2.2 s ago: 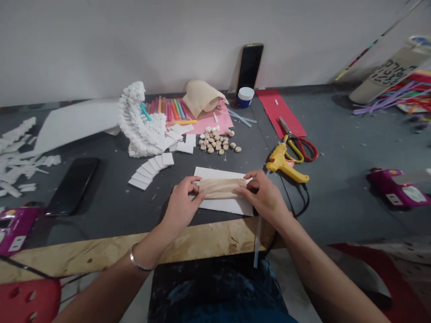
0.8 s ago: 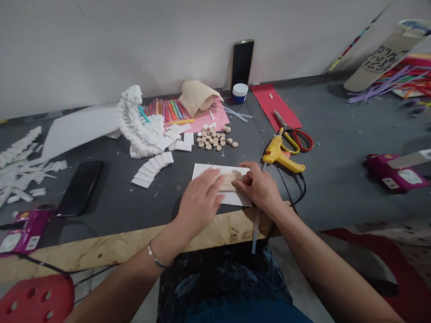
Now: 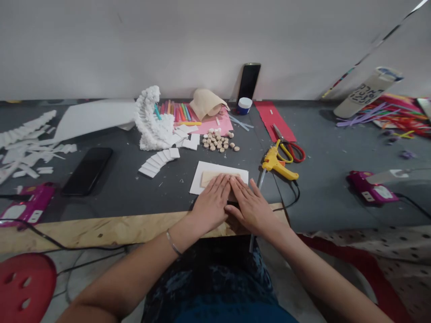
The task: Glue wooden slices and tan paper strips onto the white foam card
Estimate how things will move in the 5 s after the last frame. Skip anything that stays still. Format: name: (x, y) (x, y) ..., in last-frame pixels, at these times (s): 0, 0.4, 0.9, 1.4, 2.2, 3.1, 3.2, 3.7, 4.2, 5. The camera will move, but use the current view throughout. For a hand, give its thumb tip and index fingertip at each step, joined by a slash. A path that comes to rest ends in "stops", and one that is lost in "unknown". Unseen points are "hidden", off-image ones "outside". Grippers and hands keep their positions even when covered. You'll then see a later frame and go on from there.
tan paper strip: (217, 179) (218, 181) (222, 180) (222, 193) (220, 202) (210, 153) (209, 156) (205, 155) stops
scissors with red and yellow handles: (286, 146) (286, 146) (286, 146) (286, 146) (286, 146) (281, 144) (281, 147) (303, 167) (245, 210) (244, 208)
left hand: (229, 204)/(229, 181) (211, 195)/(208, 178) (214, 189)/(215, 191) (219, 184)/(219, 187) (215, 199)/(211, 201) (207, 155)/(201, 157) (207, 156)/(203, 158) (200, 158)/(202, 157) (201, 156)/(205, 155) (204, 155)/(206, 155)
right hand: (224, 206)/(228, 181) (223, 208)/(227, 183) (229, 196)/(226, 182) (229, 185)/(230, 192) unknown

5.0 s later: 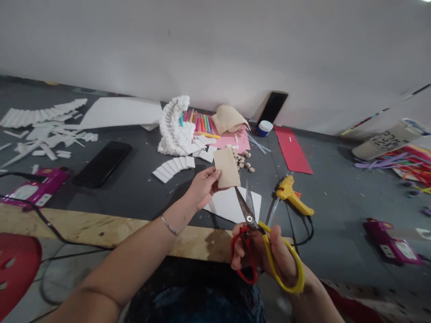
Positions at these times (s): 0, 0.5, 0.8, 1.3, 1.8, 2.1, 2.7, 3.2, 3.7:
scissors with red and yellow handles: (257, 235) (254, 233) (254, 231) (252, 216) (249, 217) (244, 217) (246, 217) (249, 219) (248, 222)
left hand: (224, 170)/(227, 170) (223, 170)/(225, 171) (229, 173)/(230, 173) (228, 167)/(232, 166) (225, 167)/(229, 167) (225, 162)/(229, 165) (233, 175)/(233, 172) (238, 184)/(239, 181) (238, 184)/(238, 181)
right hand: (276, 226)/(237, 237) (263, 219)/(232, 234) (264, 219)/(230, 225) (260, 199)/(232, 211) (255, 201)/(233, 213) (248, 204)/(228, 214) (254, 206)/(230, 215) (261, 203)/(232, 215) (259, 208)/(232, 218)

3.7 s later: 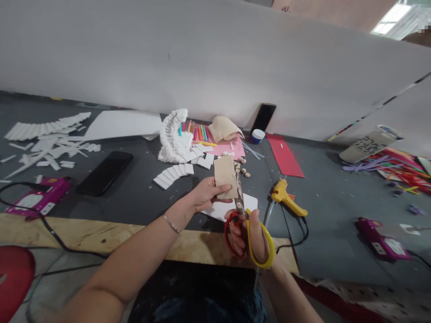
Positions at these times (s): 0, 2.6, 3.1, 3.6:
tan paper strip: (226, 177) (228, 195) (222, 183) (128, 256)
scissors with red and yellow handles: (244, 220) (247, 219) (300, 216) (338, 214)
left hand: (234, 187)/(235, 185) (240, 194)/(237, 197) (230, 183)/(229, 186) (138, 254)/(137, 257)
right hand: (254, 209)/(231, 219) (258, 210)/(240, 229) unknown

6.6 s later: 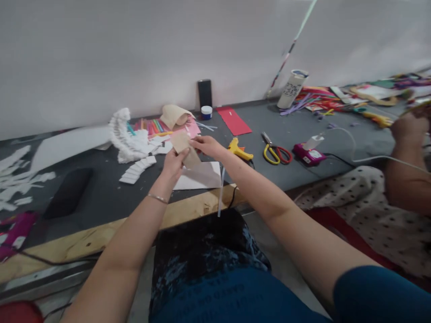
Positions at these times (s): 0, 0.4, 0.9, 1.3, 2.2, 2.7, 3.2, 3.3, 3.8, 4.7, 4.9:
tan paper strip: (185, 150) (188, 150) (185, 153) (189, 160) (195, 170) (197, 176) (198, 176) (198, 178) (195, 179) (199, 173) (199, 173)
left hand: (192, 149)/(188, 145) (189, 146)/(186, 147) (182, 145)/(177, 151) (183, 150)/(180, 153) (183, 171)/(186, 174) (188, 179)/(189, 180) (188, 182)/(189, 181) (188, 183)/(188, 183) (185, 184)/(186, 185) (189, 177)/(189, 178) (190, 177)/(191, 179)
right hand: (189, 142)/(192, 148) (187, 144)/(194, 147) (190, 155)/(193, 155) (192, 160)/(198, 163) (208, 167)/(206, 170) (211, 178)/(210, 179) (211, 178)/(211, 179) (212, 179)/(212, 180) (211, 179)/(211, 180) (210, 173)/(210, 174) (211, 173)/(209, 170)

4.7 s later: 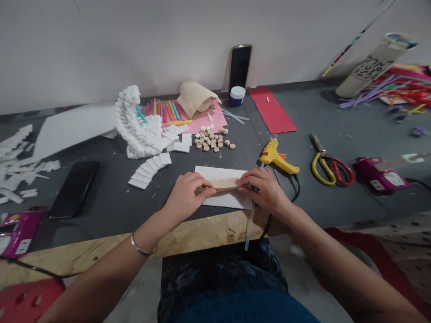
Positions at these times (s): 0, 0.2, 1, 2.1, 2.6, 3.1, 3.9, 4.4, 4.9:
tan paper strip: (224, 185) (224, 184) (214, 168) (218, 189) stops
tan paper strip: hidden (224, 193) (217, 186) (242, 128) stops
left hand: (213, 190)/(211, 189) (213, 188)/(213, 190) (204, 176)/(203, 179) (210, 199)/(209, 196) (202, 190)/(200, 194) (202, 189)/(197, 195) (234, 217)/(233, 192) (235, 219)/(229, 189) (221, 211)/(212, 189)
right hand: (239, 187)/(239, 186) (241, 186)/(238, 182) (231, 190)/(228, 188) (230, 191)/(230, 192) (235, 186)/(238, 187) (236, 184)/(242, 189) (235, 182)/(240, 180) (235, 204)/(224, 191) (232, 192)/(227, 191)

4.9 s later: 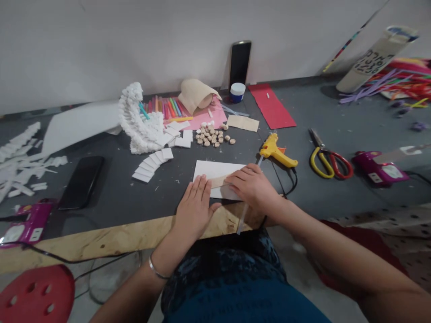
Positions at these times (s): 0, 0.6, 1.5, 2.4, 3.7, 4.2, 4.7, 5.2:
tan paper strip: (218, 181) (221, 172) (217, 171) (219, 180) (222, 198) (211, 189) (214, 196) (216, 207)
scissors with red and yellow handles: (325, 155) (325, 155) (325, 155) (325, 155) (325, 155) (320, 156) (307, 199) (281, 280)
left hand: (221, 203)/(212, 182) (224, 175)/(222, 182) (230, 166)/(228, 173) (227, 182)/(224, 188) (237, 211)/(231, 207) (218, 190)/(218, 190) (216, 194)/(221, 192) (221, 207)/(227, 203)
right hand: (232, 184)/(226, 183) (225, 176)/(222, 171) (213, 152)/(206, 162) (223, 147)/(213, 152) (219, 180)/(218, 179) (317, 155)/(320, 151) unknown

